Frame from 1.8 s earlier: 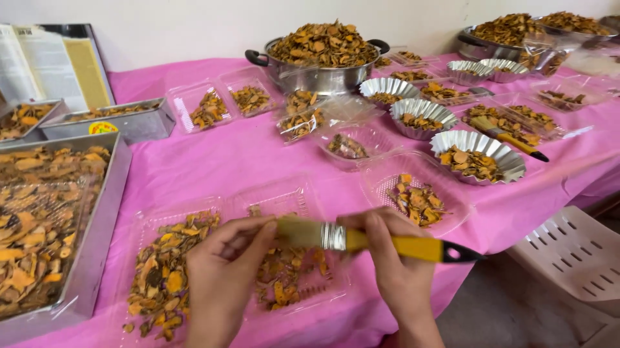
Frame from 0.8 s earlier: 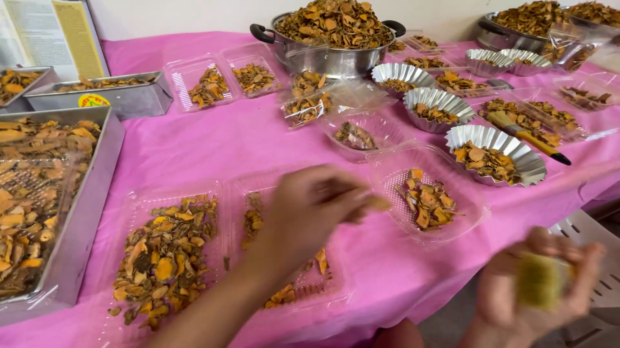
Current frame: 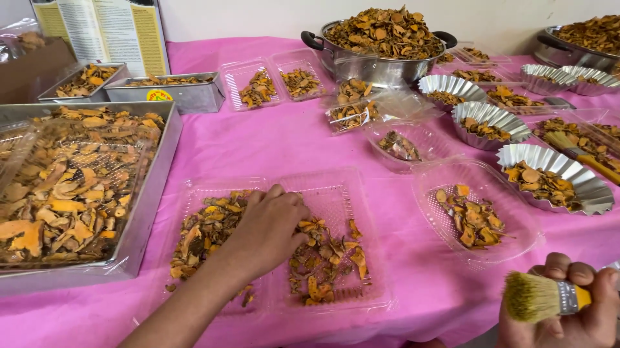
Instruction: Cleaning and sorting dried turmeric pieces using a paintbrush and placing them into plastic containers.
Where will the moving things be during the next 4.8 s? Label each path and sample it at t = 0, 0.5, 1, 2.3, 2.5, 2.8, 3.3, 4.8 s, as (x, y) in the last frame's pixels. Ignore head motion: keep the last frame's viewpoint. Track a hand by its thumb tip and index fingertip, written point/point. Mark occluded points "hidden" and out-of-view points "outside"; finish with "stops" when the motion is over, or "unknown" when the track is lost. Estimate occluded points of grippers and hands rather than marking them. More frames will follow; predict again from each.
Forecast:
yellow-handled paintbrush: (572, 297) (545, 289) (526, 285) (426, 242) (419, 248) (441, 246) (431, 248) (553, 279)
left hand: (304, 241)/(308, 218) (316, 237)/(314, 215) (317, 214)/(316, 212) (323, 218)/(325, 213) (320, 214)/(321, 210) (320, 211)/(323, 210) (322, 210)/(327, 210) (300, 252)/(293, 250)
right hand: (611, 274)/(578, 281) (578, 263)/(548, 278) (556, 259)/(529, 269) (422, 212)/(391, 216) (416, 220)/(384, 230) (429, 223)/(397, 222) (442, 230)/(400, 227) (593, 271)/(537, 254)

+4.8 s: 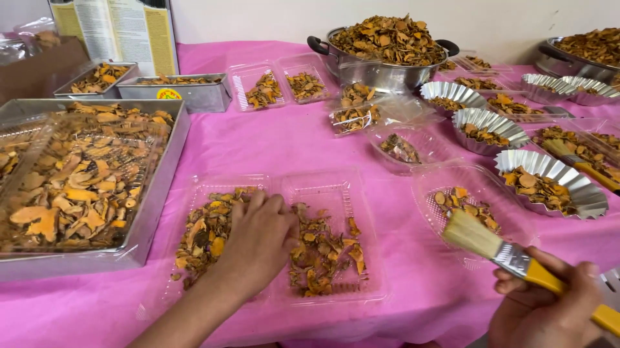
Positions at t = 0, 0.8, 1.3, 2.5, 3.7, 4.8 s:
yellow-handled paintbrush: (542, 276) (423, 256) (429, 247) (441, 254) (532, 275) (525, 281)
dried turmeric chunk: hidden (329, 222) hidden (360, 222) hidden hidden
left hand: (300, 246)/(293, 244) (326, 232)/(327, 227) (325, 221)/(332, 220) (352, 217)/(360, 213) (329, 255)/(330, 239) (338, 242)/(331, 249)
right hand: (581, 269)/(528, 253) (428, 233)/(392, 238) (433, 229)/(393, 234) (467, 239)/(421, 236) (566, 265)/(517, 255) (550, 266)/(503, 257)

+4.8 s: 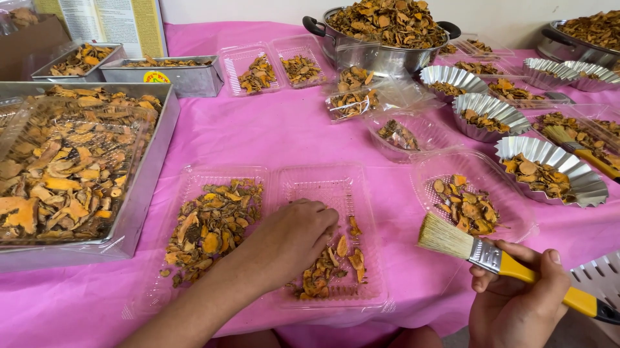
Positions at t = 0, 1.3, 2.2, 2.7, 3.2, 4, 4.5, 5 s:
yellow-handled paintbrush: (523, 272) (520, 274) (436, 245) outside (567, 285) (522, 285) (416, 262) (416, 254)
thin dried turmeric piece: hidden hidden hidden hidden hidden hidden (307, 240) (316, 222)
left hand: (332, 233)/(325, 239) (337, 244)/(342, 255) (333, 209)/(332, 204) (491, 174)/(487, 167) (319, 275)/(341, 238) (307, 266)/(322, 258) (314, 257)/(324, 243) (316, 233)/(327, 223)
right hand: (550, 256)/(502, 247) (548, 259)/(502, 252) (448, 225)/(404, 225) outside/(604, 321) (577, 289)/(577, 261) (571, 277)/(511, 261) (430, 235)/(394, 243) (428, 230)/(396, 236)

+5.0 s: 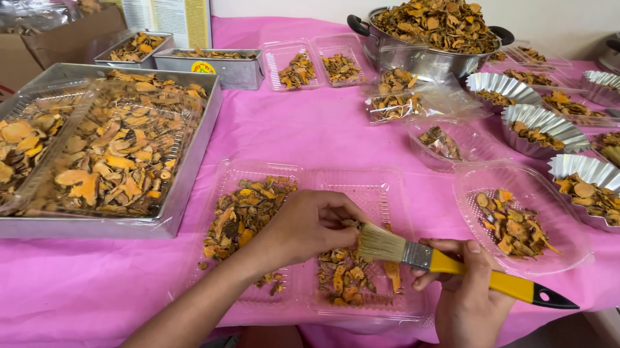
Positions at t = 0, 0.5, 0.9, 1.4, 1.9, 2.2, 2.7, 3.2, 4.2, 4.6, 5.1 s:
yellow-handled paintbrush: (457, 268) (461, 265) (461, 269) (482, 263) (484, 266) (479, 272) (487, 255) (455, 274) (550, 304) (549, 303) (553, 308)
thin dried turmeric piece: (356, 224) (360, 215) (356, 210) (360, 218) (357, 226) (359, 219) (363, 205) (410, 189) hidden hidden hidden
left hand: (356, 235)/(368, 226) (361, 224)/(364, 212) (359, 220)/(362, 206) (360, 227)/(365, 212) (352, 234)/(364, 225) (354, 230)/(371, 216) (362, 219)/(369, 201) (414, 188)/(416, 174) (392, 268)/(387, 239) (388, 249)/(388, 253) (393, 276)/(391, 249)
right hand: (473, 245)/(436, 247) (481, 236)/(431, 238) (484, 241)/(432, 235) (496, 234)/(440, 227) (485, 243)/(435, 233) (481, 240)/(428, 234) (509, 223)/(441, 227) (481, 242)/(425, 255) (581, 287)/(529, 282) (576, 287)/(523, 281) (582, 291)/(527, 284)

